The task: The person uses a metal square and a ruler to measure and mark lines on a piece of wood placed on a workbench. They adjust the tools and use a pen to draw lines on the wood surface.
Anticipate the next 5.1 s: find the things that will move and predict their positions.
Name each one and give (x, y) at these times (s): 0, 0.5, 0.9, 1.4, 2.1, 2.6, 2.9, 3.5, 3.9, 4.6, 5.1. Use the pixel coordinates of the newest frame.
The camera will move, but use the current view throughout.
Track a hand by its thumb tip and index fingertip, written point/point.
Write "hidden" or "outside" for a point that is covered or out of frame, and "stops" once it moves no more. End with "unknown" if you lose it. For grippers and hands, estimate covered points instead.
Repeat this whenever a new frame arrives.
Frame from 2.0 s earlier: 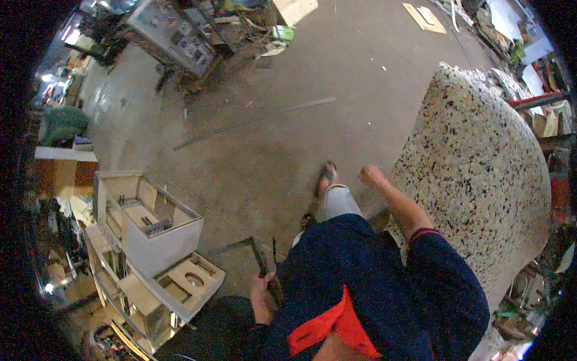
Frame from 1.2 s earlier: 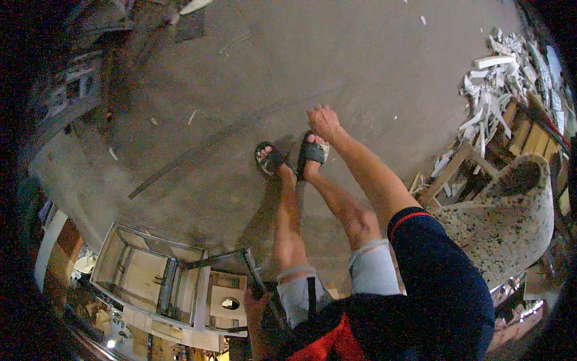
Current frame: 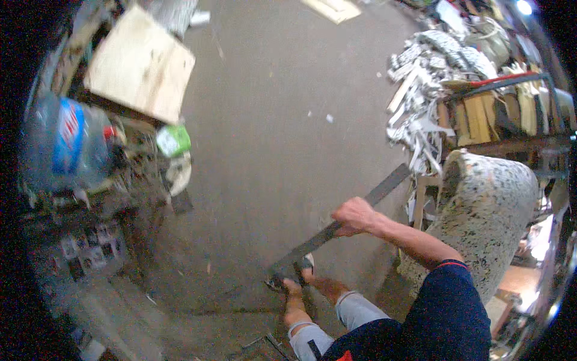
metal square frame: (275, 345) (254, 291) (242, 213) (249, 90) (301, 31) outside outside outside outside outside outside
long dark steel ruler: (311, 244) (544, 151) (493, 82) (461, 76) outside outside outside outside outside stops
left hand: (288, 327)/(280, 326) (272, 308)/(260, 304) (250, 245)/(239, 242) (251, 111)/(232, 114) (303, 34)/(291, 39) outside outside/(339, 2) outside outside outside outside
right hand: (339, 230)/(342, 221) (538, 166)/(548, 157) (509, 122)/(518, 133) (490, 100)/(497, 112) (499, 12)/(505, 10) outside outside outside outside (416, 11)/(416, 13) outside/(413, 3)

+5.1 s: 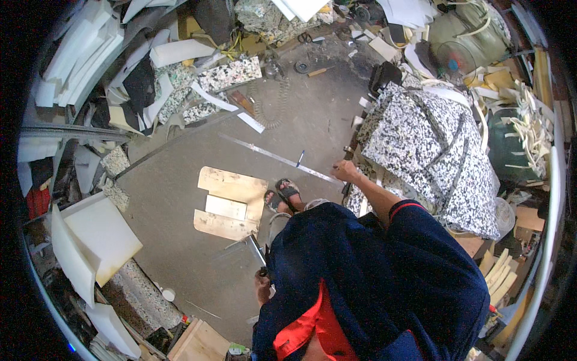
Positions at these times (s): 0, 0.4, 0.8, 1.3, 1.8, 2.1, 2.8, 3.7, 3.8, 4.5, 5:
metal square frame: (258, 253) (251, 253) (254, 264) (273, 273) (281, 258) (280, 260) (280, 261) (297, 262) (299, 261) (308, 264) (308, 269)
shiny steel ruler: (284, 161) (284, 161) (284, 161) (284, 161) (284, 161) (284, 161) (261, 144) (251, 104) stops
blue pen: (300, 159) (300, 159) (300, 159) (303, 162) (296, 165) (284, 171) (283, 158) (259, 187) (260, 184) (261, 180) (229, 195)
notched plywood panel: (230, 204) (230, 204) (230, 204) (230, 204) (230, 204) (230, 204) (230, 204) (230, 204) (228, 203) (229, 202) (212, 207)
left hand: (272, 275)/(268, 266) (261, 269)/(251, 265) (266, 277)/(253, 275) (283, 280)/(276, 278) (283, 217)/(277, 213) (281, 204)/(276, 199) (280, 203)/(276, 199) (278, 201)/(275, 197) (278, 200)/(275, 197) (286, 201)/(278, 199) (322, 277)/(316, 280)
right hand: (330, 173)/(333, 170) (344, 187)/(347, 185) (318, 179)/(321, 179) (305, 166)/(301, 162) (299, 170)/(298, 166) (287, 174)/(289, 167) (284, 162)/(285, 156) (261, 187)/(263, 177) (262, 186)/(264, 179) (260, 192)/(264, 182) (234, 197)/(233, 196)

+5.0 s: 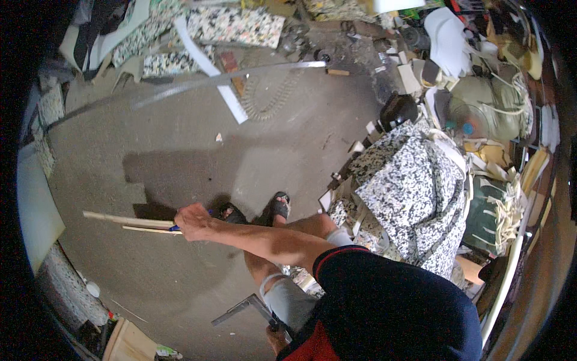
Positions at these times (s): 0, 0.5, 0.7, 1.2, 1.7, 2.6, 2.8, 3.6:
metal square frame: (264, 311) (293, 298) (324, 264) (422, 205) (421, 152) (358, 107) (352, 108) (348, 111)
blue pen: (180, 227) (248, 180) (282, 166) (320, 128) (356, 86) (315, 60) (296, 43) (308, 41)
notched plywood panel: (149, 223) (215, 182) (237, 165) (287, 145) (323, 127) (321, 117) stops
spray gun with coiled hose: (293, 43) (293, 43) (293, 43) (293, 43) (293, 43) (293, 43) (292, 44) (313, 43)
left hand: (282, 326)/(273, 325) (320, 297)/(300, 306) (351, 264)/(334, 272) (442, 203)/(427, 217) (441, 153)/(428, 164) (366, 115)/(354, 112) (359, 114)/(348, 111) (353, 117)/(344, 113)
right hand: (186, 228)/(185, 225) (237, 183)/(241, 185) (293, 163)/(293, 164) (333, 139)/(323, 136) (360, 96)/(355, 96) (321, 64)/(315, 59) (299, 55)/(291, 38) (314, 42)/(310, 37)

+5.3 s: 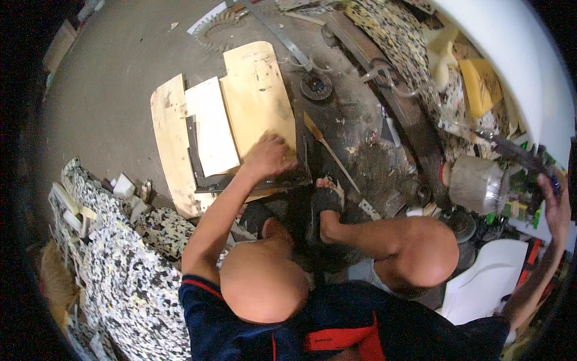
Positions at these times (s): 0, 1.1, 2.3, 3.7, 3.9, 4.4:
metal square frame: (255, 183) (260, 175) (253, 171) (247, 178) stops
blue pen: (554, 183) hidden (422, 164) (365, 80) (333, 74) (317, 49)
spray gun with coiled hose: (491, 176) (532, 207) (408, 173) hidden (399, 179) (399, 179)
left hand: (290, 163)/(282, 150) (300, 124)/(293, 105) (287, 119)/(283, 104) (213, 208)/(223, 206) (212, 206)/(222, 203) (209, 203)/(221, 202)

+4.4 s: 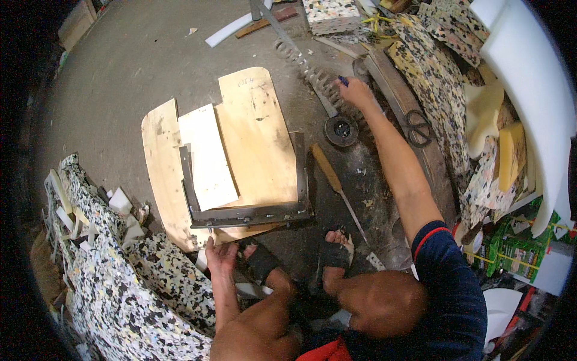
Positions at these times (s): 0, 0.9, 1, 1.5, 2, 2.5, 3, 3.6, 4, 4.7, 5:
metal square frame: (252, 215) (252, 215) (253, 213) (254, 185) outside stops
shiny steel ruler: (296, 56) (297, 49) (289, 61) outside stops
blue pen: (344, 82) (342, 85) (362, 79) (353, 149) (296, 167) (164, 264) (138, 282) hidden hidden (218, 245) (271, 196)
notched plywood panel: (224, 158) (219, 160) (219, 160) (220, 148) (192, 152) stops
speckled foam sheet: (122, 266) (122, 266) (122, 266) (122, 266) (122, 266) (122, 266) (142, 315) (104, 280) (45, 227) (180, 305) (148, 285)
speckled foam sheet: (90, 293) (90, 293) (90, 293) (90, 293) (90, 293) (90, 293) (90, 293) outside outside stops
left hand: (208, 236)/(221, 234) (206, 238)/(221, 235) (214, 235)/(224, 234) (232, 210)/(238, 208) (196, 299)/(186, 286) outside outside outside outside (135, 344)/(130, 308) (93, 323)/(90, 306)
right hand: (335, 85)/(345, 84) (347, 92)/(350, 91) (362, 83)/(366, 83) (337, 148)/(350, 140) (287, 179)/(288, 164) (172, 280)/(183, 261) (136, 298)/(143, 284) unknown

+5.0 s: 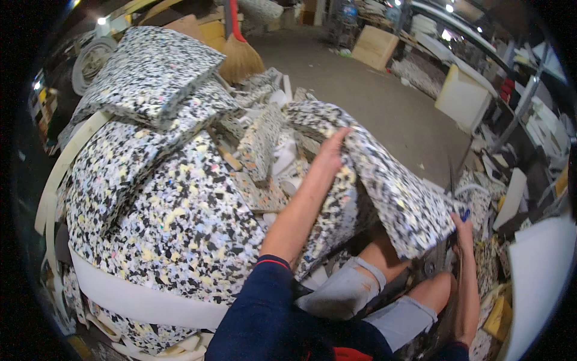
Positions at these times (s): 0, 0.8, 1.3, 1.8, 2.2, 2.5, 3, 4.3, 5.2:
blue pen: (464, 215) (271, 23) (329, 190) (322, 209) (304, 178) (207, 193) (277, 165) (410, 255) (412, 245)
speckled foam sheet: (379, 180) (152, 52) (125, 78) (125, 78) (125, 78) (125, 78) (125, 78) (125, 78) hidden
speckled foam sheet: (176, 226) (176, 226) (176, 226) (208, 225) (105, 154) (95, 141) (188, 230) hidden hidden
curved white foam strip: hidden (307, 207) (307, 207) (304, 218) (243, 178) (168, 195) (227, 150) hidden hidden
orange-speckled foam offcut: (315, 142) (315, 142) (315, 142) (315, 142) (315, 142) (315, 142) (315, 142) (269, 103) (307, 134)
left hand: (352, 125)/(354, 127) (70, 60)/(69, 65) (265, 314)/(254, 303) (246, 302)/(251, 280) (97, 232)/(83, 219) (57, 149)/(49, 151) (199, 276)/(197, 255) (256, 123)/(240, 98) (316, 221)/(317, 213)
right hand: (455, 212)/(454, 211) (245, 31)/(269, 46) (338, 196)/(315, 166) (330, 212)/(303, 197) (305, 184)/(298, 166) (207, 185)/(192, 166) (248, 185)/(249, 186) (408, 257)/(415, 251) (413, 249)/(418, 246)

